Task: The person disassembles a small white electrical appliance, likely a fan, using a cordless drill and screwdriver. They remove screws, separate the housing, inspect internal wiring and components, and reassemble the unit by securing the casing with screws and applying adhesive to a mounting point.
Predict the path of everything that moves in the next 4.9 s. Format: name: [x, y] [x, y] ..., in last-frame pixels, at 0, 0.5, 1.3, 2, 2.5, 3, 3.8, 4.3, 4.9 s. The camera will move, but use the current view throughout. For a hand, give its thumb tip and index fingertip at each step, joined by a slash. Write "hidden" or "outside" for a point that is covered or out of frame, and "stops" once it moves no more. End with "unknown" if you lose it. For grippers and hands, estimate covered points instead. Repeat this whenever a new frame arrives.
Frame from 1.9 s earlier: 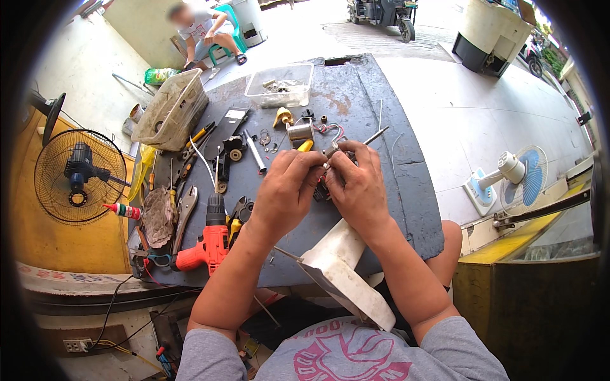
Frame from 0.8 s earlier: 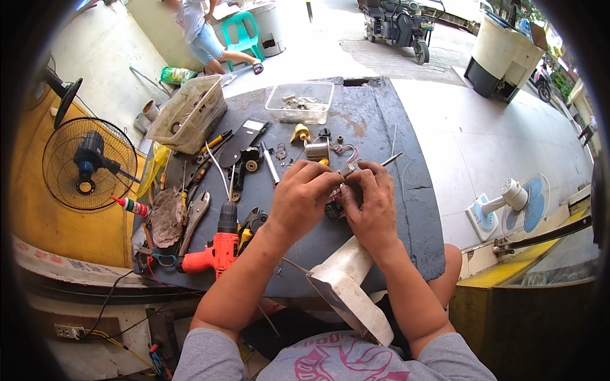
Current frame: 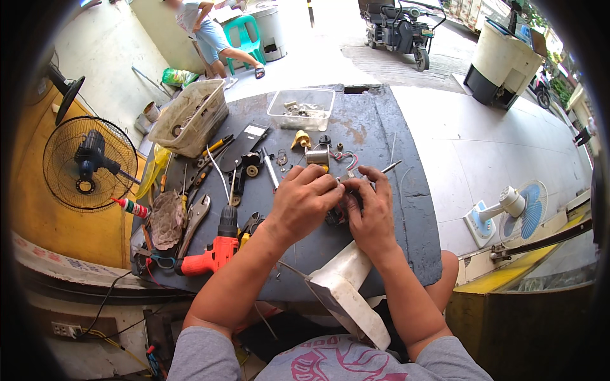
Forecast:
left hand: [330, 198]/[340, 191] [335, 202]/[342, 194] [338, 204]/[346, 198] [330, 182]/[332, 172] [332, 197]/[337, 185] [332, 194]/[336, 188] [346, 203]/[348, 191] [354, 182]/[349, 175] [359, 175]/[355, 176]
right hand: [347, 197]/[346, 184] [347, 196]/[346, 187] [350, 197]/[350, 188] [343, 197]/[343, 189] [345, 196]/[349, 189] [343, 204]/[348, 198] [344, 203]/[349, 190] stops

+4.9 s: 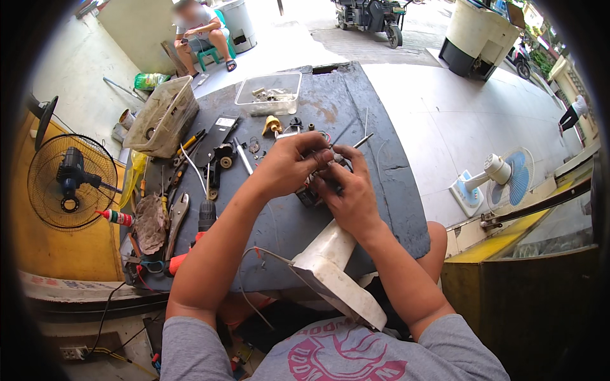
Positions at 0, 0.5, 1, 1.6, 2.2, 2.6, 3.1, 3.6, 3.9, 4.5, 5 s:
orange cordless drill: [201, 238] [201, 238] [201, 238] [207, 246] [181, 234] stops
yellow-handled cutting pliers: [228, 222] [228, 222] [228, 222] [228, 222] [225, 228] [204, 217] [270, 181] [272, 179] [273, 179] [274, 178] [233, 187]
black zip tie: [342, 133] hidden hidden hidden [326, 127] [308, 142] [308, 140] [307, 137] [305, 133] [305, 128] [359, 107]
left hand: [331, 153]/[327, 154] [299, 176]/[301, 184] [282, 133]/[284, 130] [223, 264]/[196, 224] [225, 242]/[211, 226] [206, 230]/[200, 223] [256, 204]/[261, 184] [258, 201]/[264, 183] [258, 201]/[264, 182] [251, 192]/[264, 175] [226, 197]/[223, 181]
right hand: [317, 182]/[321, 167] [319, 182]/[323, 175] [318, 183]/[322, 174] [312, 173]/[314, 165] [313, 137]/[322, 127] [306, 136]/[308, 126] [302, 133]/[308, 124] [299, 130]/[304, 120] [300, 125]/[298, 114] [300, 118]/[300, 109] [357, 120]/[361, 118]

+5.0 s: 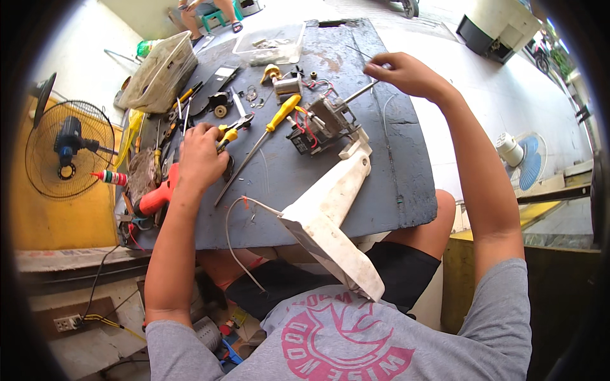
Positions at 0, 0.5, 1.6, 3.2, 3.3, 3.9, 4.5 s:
white fan stand with motor: [326, 197] [331, 196] [340, 197] [322, 176] [321, 180] [289, 174] [301, 179]
yellow-handled cutting pliers: [227, 136] [208, 158] stops
black cover plate with label: [214, 86] [214, 86] [214, 86] [189, 163] [201, 184] [296, 193] [296, 207]
left hand: [219, 148]/[217, 131] [292, 228]/[282, 210] [312, 247]/[305, 233] [158, 193]/[155, 196] [176, 211]/[170, 213] [303, 240]/[293, 258] [323, 244]/[303, 228]
right hand: [364, 70]/[368, 70] [366, 77]/[372, 101] [351, 258]/[364, 193] [327, 151]/[311, 140] [325, 148]/[311, 137] [300, 119]/[297, 107] [315, 130]/[304, 113]

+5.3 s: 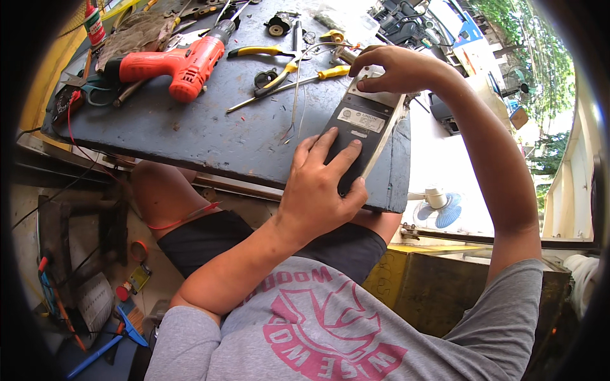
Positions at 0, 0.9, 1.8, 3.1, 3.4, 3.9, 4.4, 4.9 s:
white fan stand with motor: [367, 119] [372, 116] [382, 121] [394, 108] stops
orange cordless drill: [188, 67] [188, 67] [188, 67] [72, 138] [94, 173] [173, 169] [182, 186] [193, 199]
black cover plate with label: [351, 143] [358, 143] [365, 155] [371, 158] stops
small metal screw: hidden hidden hidden hidden hidden [356, 81] [361, 89] [376, 108]
left hand: [358, 182]/[354, 144] [362, 194]/[360, 146] [335, 227]/[342, 185] [89, 145]/[89, 106] [102, 204]/[89, 126] [181, 224]/[167, 106] [201, 229]/[178, 124] [205, 216]/[224, 149]
right hand: [358, 86]/[355, 73] [392, 69]/[405, 59] [380, 128]/[413, 108] [255, 16]/[249, 18] [268, 2]/[264, 1] [424, 69]/[409, 53] [411, 80]/[397, 68] [427, 100]/[414, 84]

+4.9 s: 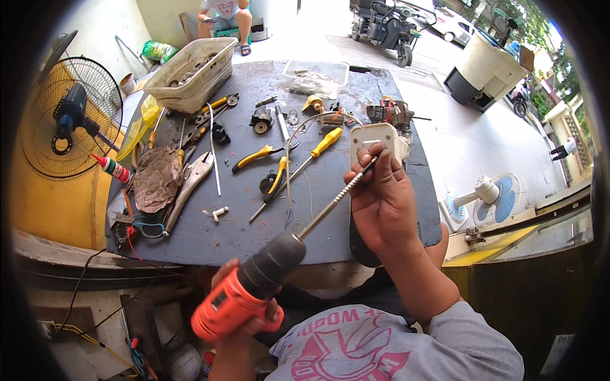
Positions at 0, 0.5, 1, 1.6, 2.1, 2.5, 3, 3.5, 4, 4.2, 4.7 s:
white fan stand with motor: [376, 152] [376, 152] [375, 175] stops
orange cordless drill: [238, 298] [227, 292] [212, 235] [216, 214] [212, 203] [204, 197] [181, 264] [183, 316] [174, 308] [177, 302] [187, 305]
black cover plate with label: [363, 238] [363, 238] [373, 215] [373, 217] stops
small metal screw: [378, 155] [388, 152] [378, 177] [374, 176] [373, 177] [386, 170] [389, 169] hidden hidden hidden hidden
small metal screw: hidden hidden hidden hidden hidden hidden hidden hidden [241, 173] [261, 174] [283, 188]
left hand: [244, 312]/[250, 259] [257, 313]/[219, 249] [232, 269]/[216, 194] [243, 246]/[213, 175] [246, 235]/[210, 161] [218, 230]/[216, 170] [183, 287]/[195, 251] [186, 329]/[186, 295] [177, 324]/[184, 288] [181, 324]/[188, 285] [201, 331]/[177, 273]
right hand: [392, 157]/[374, 148] [424, 175]/[416, 152] [372, 179]/[372, 164] [372, 181]/[371, 172] [373, 180]/[371, 173] [375, 177]/[372, 162] [378, 167]/[383, 135] [236, 152]/[232, 149] [243, 173]/[242, 168] [262, 181]/[261, 175] [287, 180]/[279, 171]

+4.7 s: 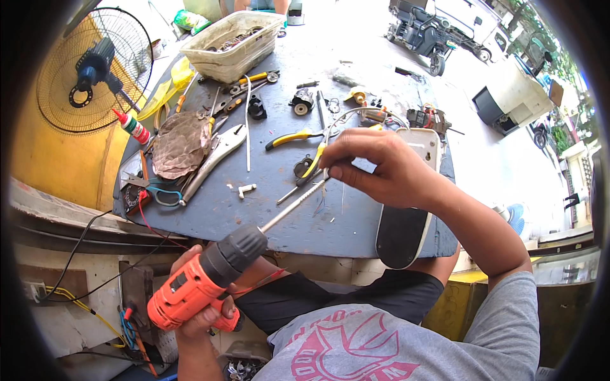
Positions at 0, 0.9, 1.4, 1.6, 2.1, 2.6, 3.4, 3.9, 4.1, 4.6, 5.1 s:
white fan stand with motor: [417, 171] [417, 171] [417, 171] [417, 171] [412, 179] stops
orange cordless drill: [197, 284] [193, 279] [198, 278] [207, 248] [237, 194] [239, 187] [239, 167] [243, 161] [244, 169] [227, 175] [240, 200]
small metal screw: hidden hidden hidden hidden [427, 178] [427, 180] [425, 179] [423, 185] [417, 181] [411, 183] [419, 183]
small metal screw: [329, 174] [368, 163] [400, 155] [404, 152] [394, 167] [394, 170] [391, 171] [392, 170] [387, 172] [374, 179] [391, 176]
left hand: [212, 315]/[191, 247] [205, 310]/[194, 240] [222, 305]/[200, 224] [239, 291]/[209, 203] [257, 222]/[241, 167] [260, 212]/[241, 160] [251, 197]/[248, 166] [260, 192]/[245, 145] [270, 202]/[248, 148] [251, 210]/[232, 152] [247, 231]/[250, 193]
right hand: [335, 166]/[328, 156] [374, 169]/[361, 156] [401, 161]/[398, 145] [410, 171]/[426, 123] [411, 186]/[419, 150] [410, 189]/[416, 159] [410, 190]/[421, 156] [416, 194]/[438, 169] [411, 203]/[432, 151] [405, 216]/[431, 149] [416, 212]/[429, 152]

